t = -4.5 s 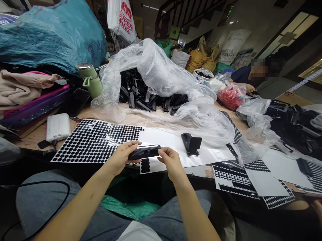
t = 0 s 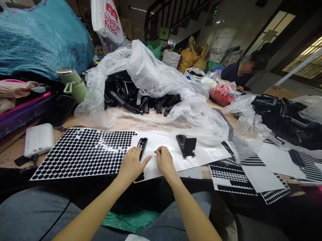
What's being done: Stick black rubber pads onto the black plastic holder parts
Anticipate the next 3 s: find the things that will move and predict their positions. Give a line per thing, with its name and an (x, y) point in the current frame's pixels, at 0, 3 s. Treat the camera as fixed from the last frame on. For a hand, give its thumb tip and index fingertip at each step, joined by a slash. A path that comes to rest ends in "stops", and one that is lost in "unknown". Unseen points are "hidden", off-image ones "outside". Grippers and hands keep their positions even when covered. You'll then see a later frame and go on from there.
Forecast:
right hand: (157, 151)/(156, 152) (143, 166)/(145, 160)

